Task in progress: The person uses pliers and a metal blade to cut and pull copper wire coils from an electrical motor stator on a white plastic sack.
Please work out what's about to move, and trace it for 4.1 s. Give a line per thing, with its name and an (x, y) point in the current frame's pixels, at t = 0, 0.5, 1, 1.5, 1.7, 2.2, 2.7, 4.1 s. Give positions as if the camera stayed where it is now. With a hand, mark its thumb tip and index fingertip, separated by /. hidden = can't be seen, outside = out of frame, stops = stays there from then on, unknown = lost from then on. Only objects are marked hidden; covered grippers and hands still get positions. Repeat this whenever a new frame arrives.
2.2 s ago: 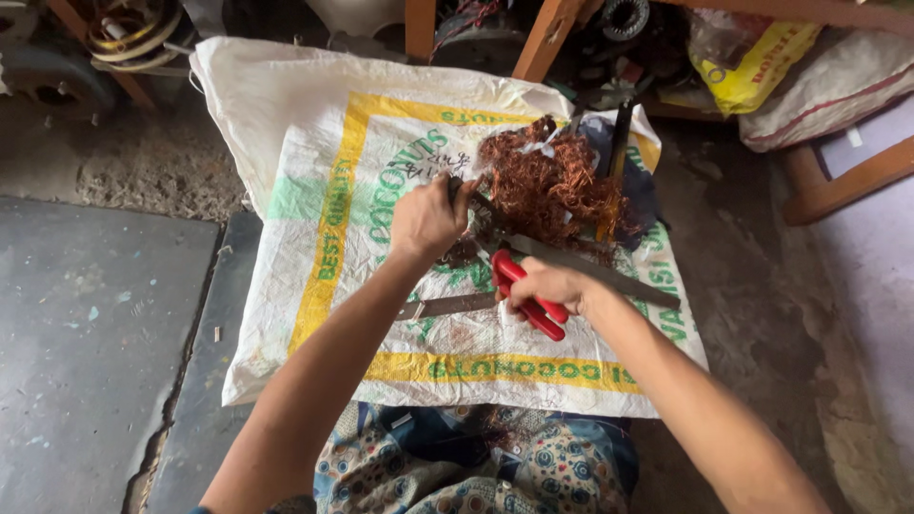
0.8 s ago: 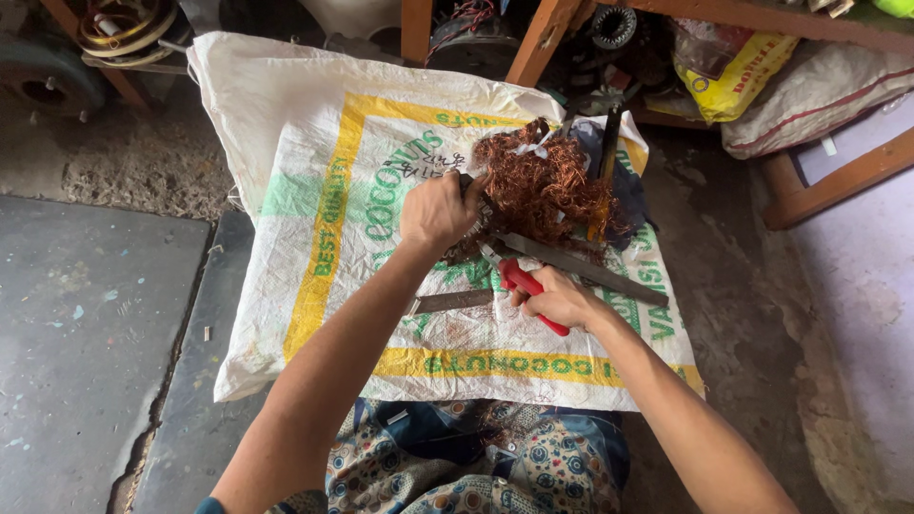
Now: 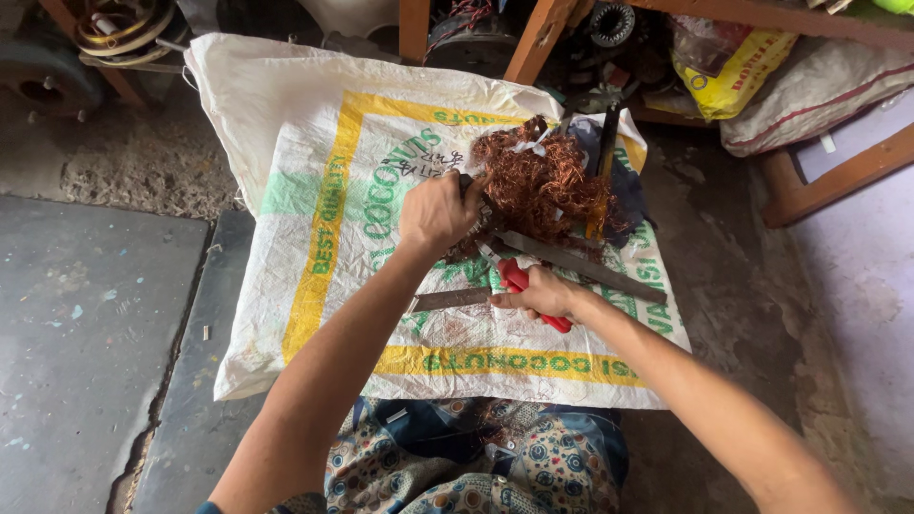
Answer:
red-handled pliers: (516, 277) (517, 272) (515, 274) (521, 277) (514, 273) (489, 267) (497, 264) (495, 273)
left hand: (483, 176)/(454, 206) (488, 182)/(458, 208) (494, 178)/(462, 206) (490, 182)/(461, 211) (491, 179)/(460, 210) (482, 176)/(450, 201) (464, 175)/(443, 202) (474, 178)/(449, 205)
right hand: (492, 304)/(515, 299) (505, 306)/(538, 299) (539, 301)/(536, 292) (533, 316)/(520, 309) (525, 311)/(512, 300) (513, 297)/(510, 288) (522, 287)/(522, 269) (469, 290)/(513, 266)

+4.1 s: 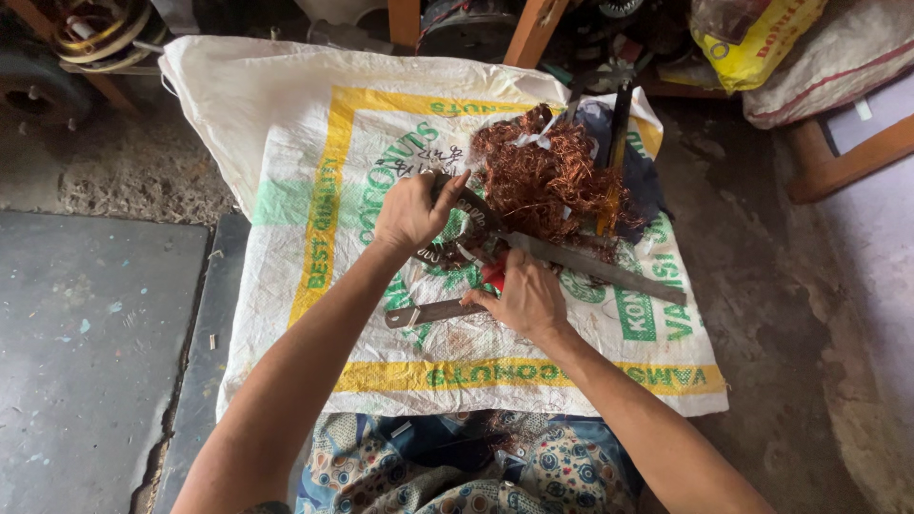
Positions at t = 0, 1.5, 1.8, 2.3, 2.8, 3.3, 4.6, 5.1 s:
red-handled pliers: (493, 274) (512, 275) (506, 269) (501, 260) (526, 268) (515, 280) (509, 278) (507, 272)
left hand: (464, 177)/(440, 206) (466, 176)/(441, 208) (466, 172)/(442, 203) (467, 169)/(438, 214) (469, 171)/(443, 199) (469, 174)/(441, 200) (484, 212)/(445, 187) (482, 211)/(456, 195)
right hand: (466, 293)/(512, 265) (545, 303)/(534, 291) (548, 282)/(537, 249) (517, 283)/(517, 276) (544, 297)/(545, 295) (522, 309)/(509, 272) (517, 303)/(503, 289) (520, 292)/(498, 289)

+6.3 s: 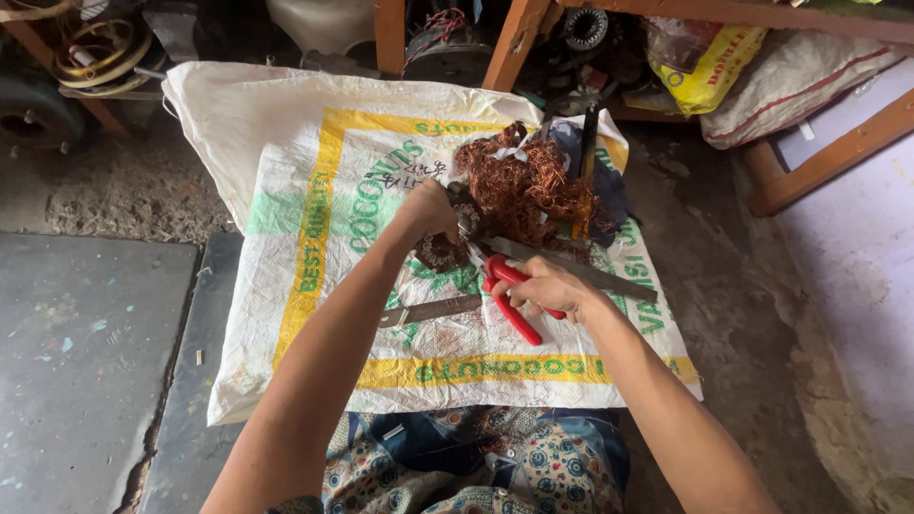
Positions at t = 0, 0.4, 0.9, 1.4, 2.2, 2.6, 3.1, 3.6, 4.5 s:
red-handled pliers: (500, 278) (497, 269) (494, 261) (498, 265) (494, 277) (490, 276) (512, 250) (503, 285) (467, 286)
left hand: (456, 240)/(433, 206) (455, 238)/(434, 211) (456, 239)/(438, 208) (465, 217)/(446, 216) (472, 219)/(448, 226) (465, 198)/(444, 197) (466, 184)/(447, 196) (451, 174)/(433, 207) (465, 190)/(494, 166)
right hand: (511, 296)/(500, 286) (508, 296)/(494, 287) (502, 281)/(506, 285) (487, 279)/(504, 264) (484, 294)/(490, 287) (494, 310)/(491, 295) (516, 286)/(511, 269) (508, 314)/(507, 304) (496, 324)/(496, 300)

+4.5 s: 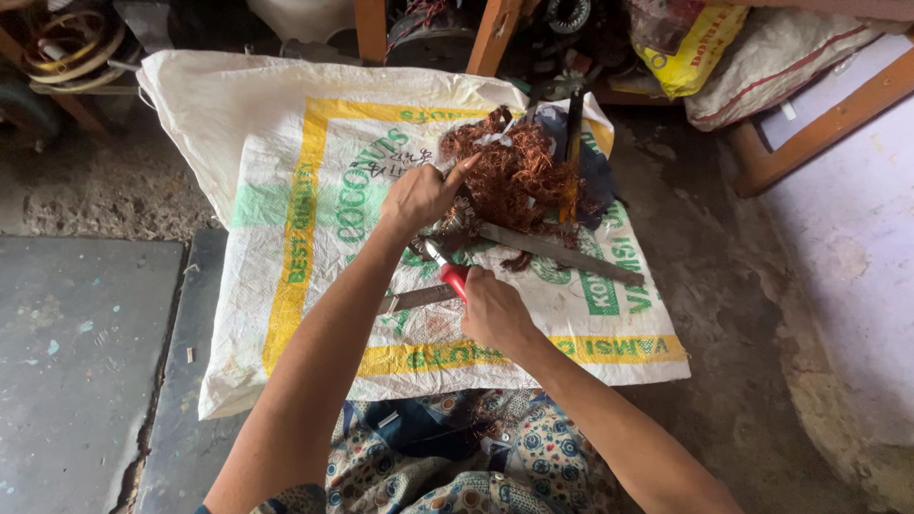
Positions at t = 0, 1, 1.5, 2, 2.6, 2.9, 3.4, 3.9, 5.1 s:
red-handled pliers: (454, 276) (487, 261) (482, 262) (463, 261) (478, 268) (475, 265) (478, 263) stops
ring-shaped motor stator: (444, 223) (435, 222) (432, 224) (414, 225) (428, 228) (432, 224) (429, 221) (425, 223) (421, 219)
left hand: (449, 180)/(476, 155) (445, 179)/(473, 152) (445, 176)/(465, 152) (417, 161)/(407, 210) (462, 173)/(431, 217) (462, 163)/(428, 205) (445, 180)/(452, 158) (441, 161)/(416, 209) (426, 159)/(410, 210)
right hand: (483, 312)/(483, 288) (501, 284)/(490, 282) (501, 285)/(487, 284) (495, 283)/(489, 286) (507, 290)/(500, 281) (494, 288)/(494, 276) (478, 278)/(491, 281) (458, 279)/(496, 284) (457, 292)/(494, 281)

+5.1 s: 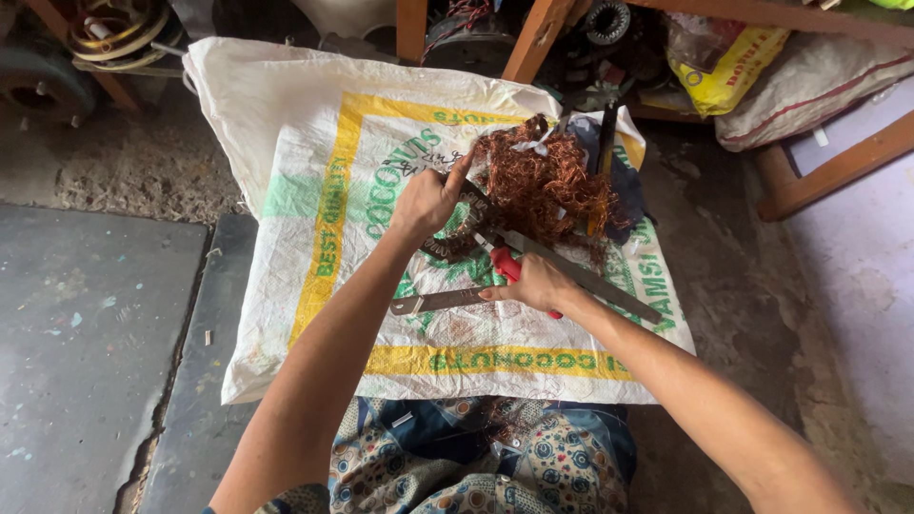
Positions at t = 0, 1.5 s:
right hand: (484, 297)/(521, 288) (532, 279)/(527, 282)

